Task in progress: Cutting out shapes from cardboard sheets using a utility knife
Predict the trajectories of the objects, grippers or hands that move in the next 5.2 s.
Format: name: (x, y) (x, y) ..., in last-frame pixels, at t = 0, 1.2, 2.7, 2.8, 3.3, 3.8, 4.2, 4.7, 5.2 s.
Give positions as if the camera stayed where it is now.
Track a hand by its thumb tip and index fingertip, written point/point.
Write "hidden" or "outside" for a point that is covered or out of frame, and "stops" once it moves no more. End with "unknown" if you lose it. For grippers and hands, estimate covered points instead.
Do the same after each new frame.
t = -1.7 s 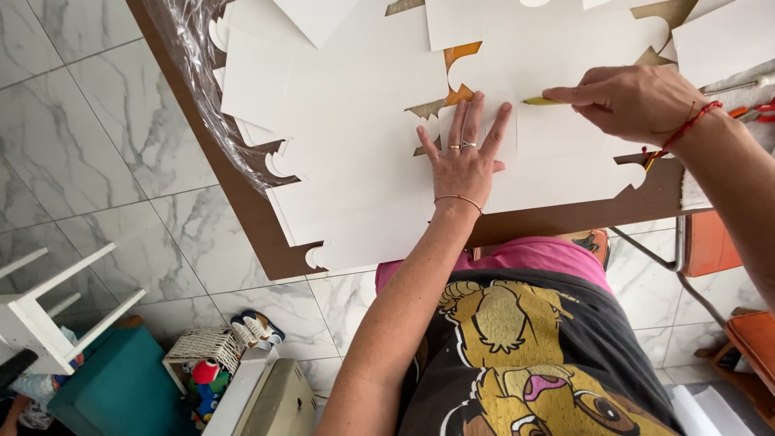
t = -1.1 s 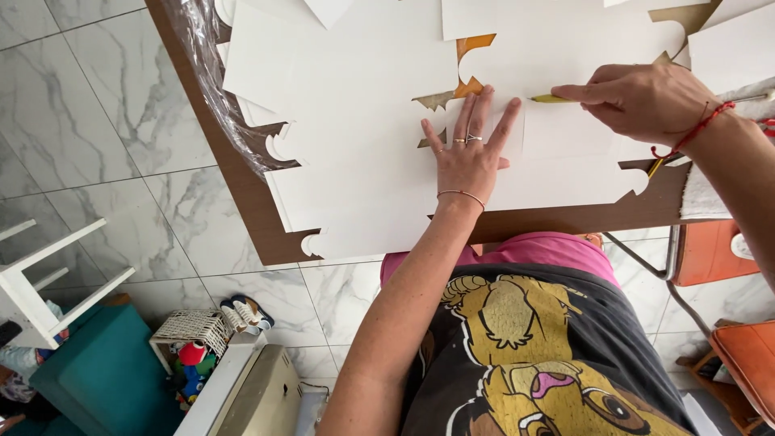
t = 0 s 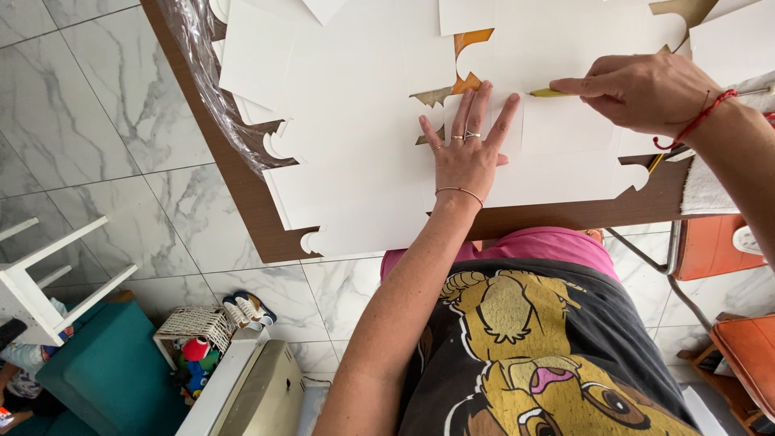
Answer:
yellow utility knife: (550, 92) (548, 93) (660, 86) (659, 91) (663, 107) (673, 97) (550, 168) (536, 170) (532, 168)
white rectangular cardboard cutout: (569, 124) (569, 124) (581, 122) (582, 122) (581, 135) (574, 115) stops
left hand: (502, 162)/(514, 101) (501, 162)/(514, 101) (506, 159)/(525, 89) (506, 160)/(526, 90) (509, 159)/(526, 90) (508, 159)/(526, 93) stops
right hand: (595, 83)/(557, 82) (597, 83)/(554, 82) (615, 109)/(640, 127) (616, 113)/(642, 129) (615, 128)/(635, 139) (628, 120)/(652, 109) (552, 192)/(562, 157) (534, 195)/(547, 161) (531, 206)/(547, 162)

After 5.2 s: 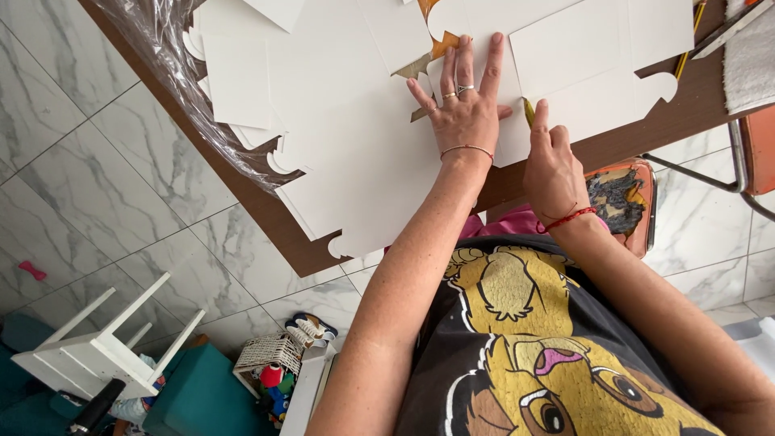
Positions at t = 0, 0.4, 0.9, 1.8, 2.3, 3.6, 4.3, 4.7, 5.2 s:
yellow utility knife: (530, 115) (529, 115) (531, 116) (660, 0) outside (725, 13) outside outside (654, 23)
white die-cut cardboard box template with window: (533, 10) (533, 10) (533, 10) (533, 10) (533, 10) outside (540, 61) outside outside
white rectangular cardboard cutout: (563, 47) (563, 47) (563, 47) (563, 47) (586, 33) outside stops
left hand: (511, 113)/(498, 43) (510, 110)/(496, 41) (511, 112)/(497, 41) (507, 114)/(499, 41) (502, 115)/(500, 41) (460, 112)/(454, 128) outside unknown
right hand: (541, 155)/(544, 104) (544, 157)/(537, 107) (544, 156)/(538, 112) (631, 33)/(633, 25) (626, 34)/(635, 31) (707, 41)/(714, 8) (536, 99)/(565, 81) outside outside

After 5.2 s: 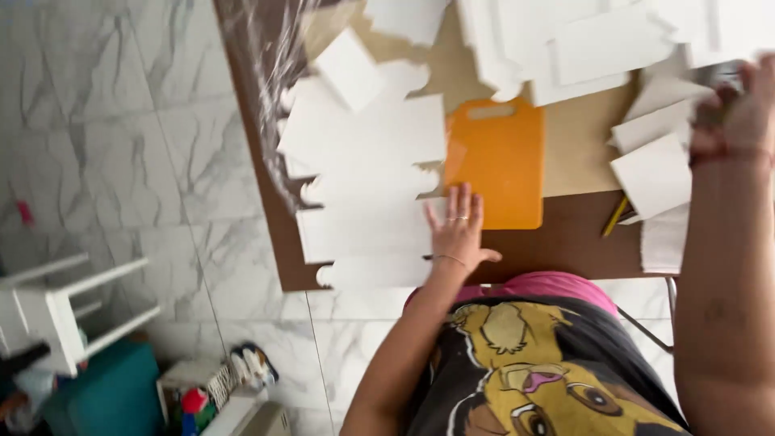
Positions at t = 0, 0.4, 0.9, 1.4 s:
yellow utility knife: (572, 191) (518, 198) (452, 214) (437, 218)
left hand: (504, 261)/(480, 193) (409, 207)/(408, 191) (323, 253)/(299, 243) (309, 251)/(297, 242)
right hand: (766, 53)/(739, 88) (504, 205)/(506, 222) (444, 234)/(449, 226) (423, 237)/(439, 241)

